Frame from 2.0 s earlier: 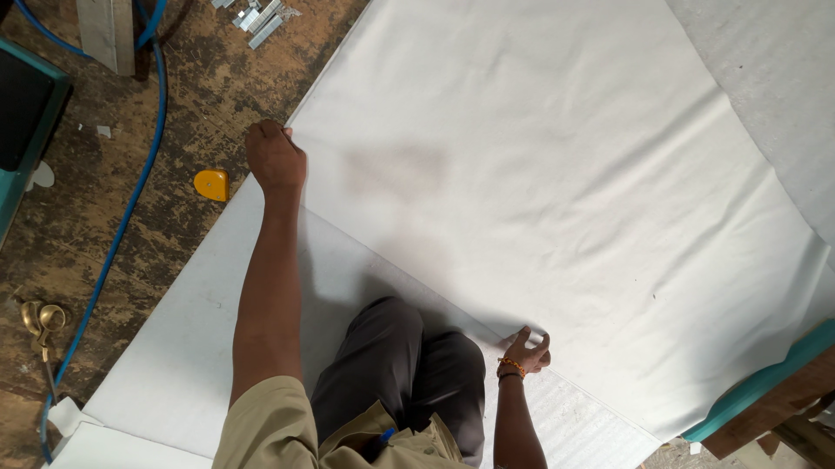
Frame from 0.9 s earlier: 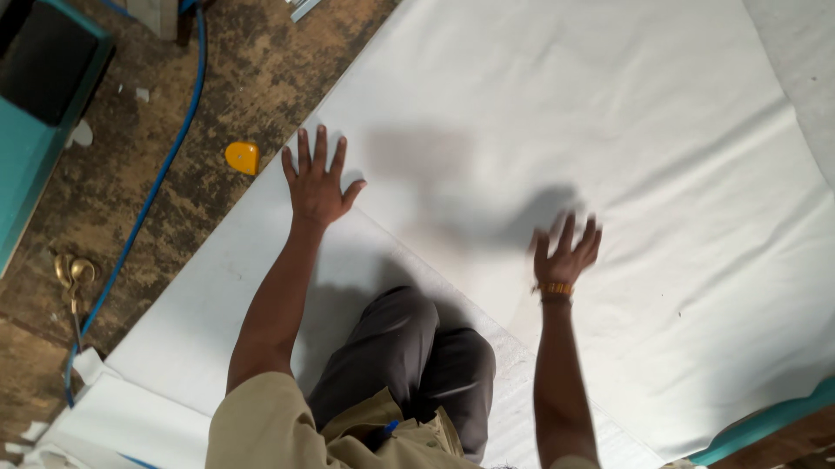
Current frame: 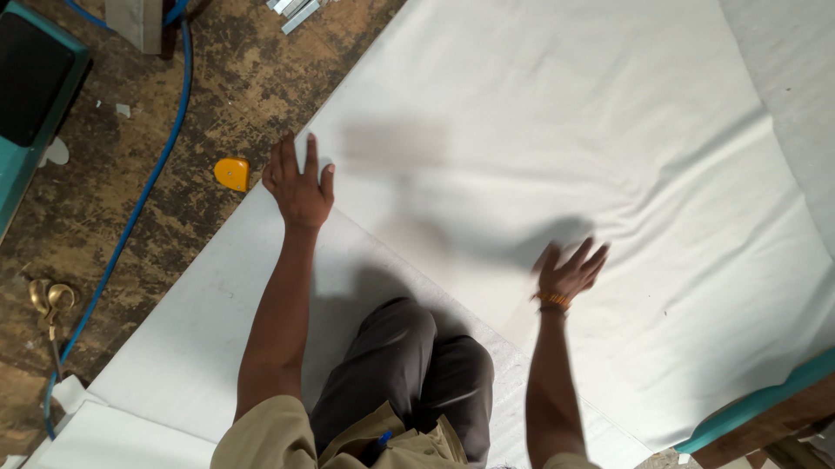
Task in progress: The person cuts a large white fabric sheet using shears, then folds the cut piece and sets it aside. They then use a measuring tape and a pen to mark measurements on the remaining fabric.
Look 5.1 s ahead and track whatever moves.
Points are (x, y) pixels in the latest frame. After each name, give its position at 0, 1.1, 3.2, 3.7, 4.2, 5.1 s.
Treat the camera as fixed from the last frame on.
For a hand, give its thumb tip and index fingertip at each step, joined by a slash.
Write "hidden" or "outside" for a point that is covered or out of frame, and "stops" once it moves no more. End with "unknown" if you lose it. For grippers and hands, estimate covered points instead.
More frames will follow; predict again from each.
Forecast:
white fabric sheet: (568, 202) (568, 202) (655, 303) (745, 379) (740, 406) (706, 373)
left hand: (331, 159)/(309, 130) (336, 151)/(308, 116) (474, 169)/(450, 158) (682, 426)/(687, 426) (650, 433)/(652, 431) (702, 371)/(708, 371)
right hand: (551, 238)/(594, 230) (500, 258)/(532, 246) (638, 440)/(636, 440) (622, 437)/(633, 441) (615, 426)/(628, 435) (612, 429)/(637, 431)

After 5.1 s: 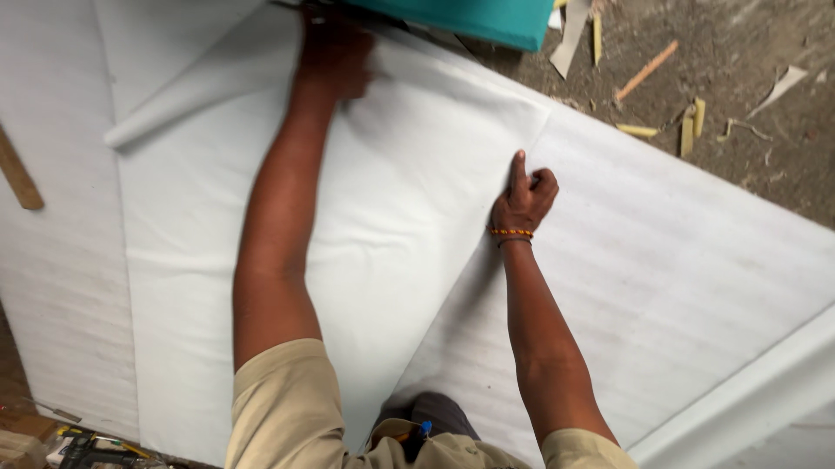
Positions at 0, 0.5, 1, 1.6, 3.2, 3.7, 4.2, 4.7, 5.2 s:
white fabric sheet: (320, 221) (316, 216) (314, 214) (308, 211) (309, 280) stops
left hand: (369, 69)/(368, 41) (236, 49)/(235, 6) (221, 100)/(216, 57) outside (246, 19)/outside unknown
right hand: (526, 182)/(519, 140) (530, 178)/(521, 139) (529, 178)/(519, 140) (529, 183)/(520, 142) (531, 183)/(525, 142) (533, 184)/(526, 143) (533, 184)/(527, 143) (536, 191)/(532, 150) (548, 188)/(541, 145)

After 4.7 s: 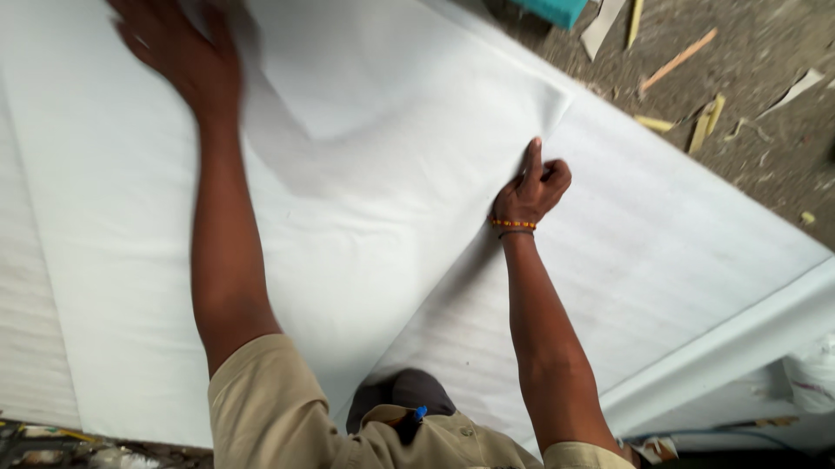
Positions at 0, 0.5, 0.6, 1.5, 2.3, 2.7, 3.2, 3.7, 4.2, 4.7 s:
yellow tape measure: hidden hidden hidden (314, 467) (314, 467) (315, 463) (329, 461) outside outside outside
blue ballpoint pen: (420, 413) (420, 413) (420, 413) (420, 413) (420, 413) (420, 413) (420, 413) outside (411, 359) (434, 422)
left hand: (212, 10)/outside (420, 248)/(388, 217) (422, 270)/(394, 240) (350, 409)/(347, 392) (342, 456)/(329, 458) (322, 460)/(300, 458) (326, 465)/(322, 461) (413, 431)/(430, 423) outside outside
right hand: (535, 177)/(540, 135) (548, 174)/(550, 130) (551, 168)/(549, 131) (444, 279)/(443, 264) outside/(412, 464) (468, 431)/(460, 416) outside/(430, 467) outside outside outside

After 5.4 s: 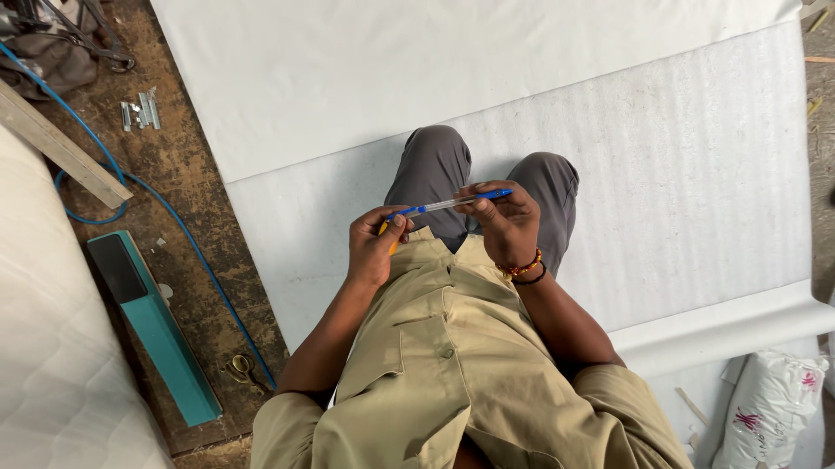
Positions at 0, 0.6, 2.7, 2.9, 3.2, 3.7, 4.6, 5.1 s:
yellow tape measure: (389, 236) (405, 226) (370, 142) (372, 138) (433, 119) (432, 109) (429, 117) (428, 125)
blue ballpoint pen: (450, 203) (453, 205) hidden (725, 97) (527, 122) (611, 73) (694, 132) (713, 81)
left hand: (400, 217)/(405, 211) (423, 216)/(427, 206) (390, 132)/(381, 141) (392, 132)/(382, 137) (453, 119)/(444, 120) (448, 108)/(437, 110) (444, 115)/(436, 115) (441, 121)/(434, 118)
right hand: (479, 202)/(480, 190) (485, 196)/(483, 187) (722, 67)/(725, 65) (735, 81)/(746, 74) (555, 97)/(552, 95) (613, 57)/(608, 68) (738, 101)/(734, 86) (717, 52)/(722, 47)

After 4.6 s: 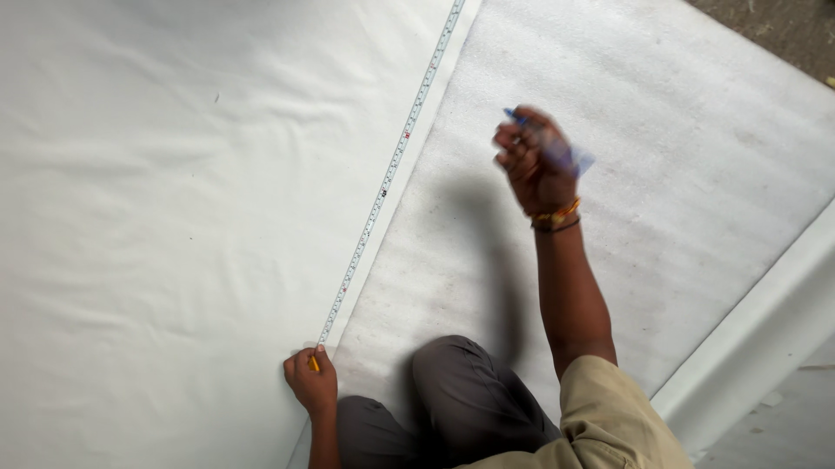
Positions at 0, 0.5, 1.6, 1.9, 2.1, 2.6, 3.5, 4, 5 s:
yellow tape measure: (313, 363) (318, 372) (315, 381) (316, 381) (315, 380) (317, 378) (329, 369) (329, 373) (335, 364)
blue ballpoint pen: (545, 139) (506, 37) (505, 45) (506, 46) (503, 44) (492, 39) (453, 163) (454, 163) (413, 253)
right hand: (544, 135)/(522, 112) (472, 49)/(470, 42) (469, 53)/(469, 52) (472, 56)/(471, 56) (471, 54)/(471, 55) (486, 40)/(486, 42) (425, 167)/(416, 165) (428, 168)/(419, 165) (391, 254)/(383, 253)

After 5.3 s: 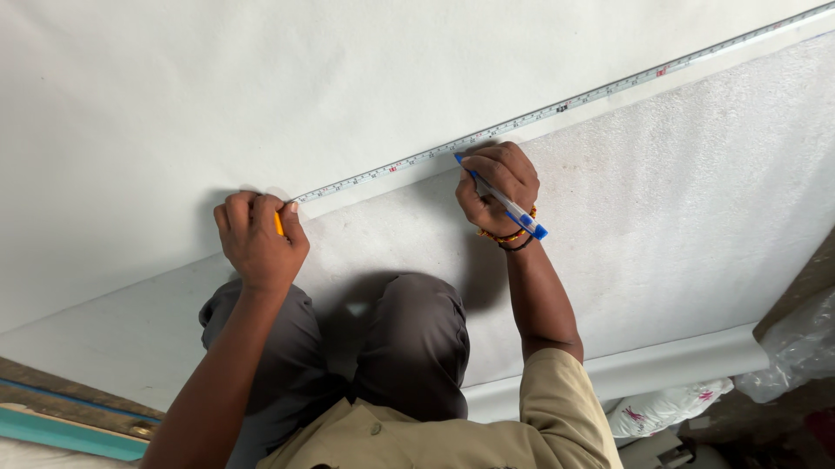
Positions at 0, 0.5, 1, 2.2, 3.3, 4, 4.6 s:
yellow tape measure: (278, 223) (279, 224) (282, 221) (231, 241) (235, 236) (189, 214) (99, 281)
blue ballpoint pen: (501, 197) (501, 196) (468, 206) (403, 244) (389, 240) (329, 258) (331, 264)
left hand: (288, 200)/(279, 208) (290, 202)/(279, 210) (295, 202)/(282, 209) (249, 228)/(229, 234) (250, 229)/(231, 234) (223, 184)/(210, 185) (120, 230)/(101, 237)
right hand: (469, 168)/(467, 162) (469, 169)/(467, 163) (456, 170)/(452, 155) (378, 221)/(370, 213) (367, 209)/(352, 198) (307, 237)/(276, 214) (301, 224)/(268, 200)

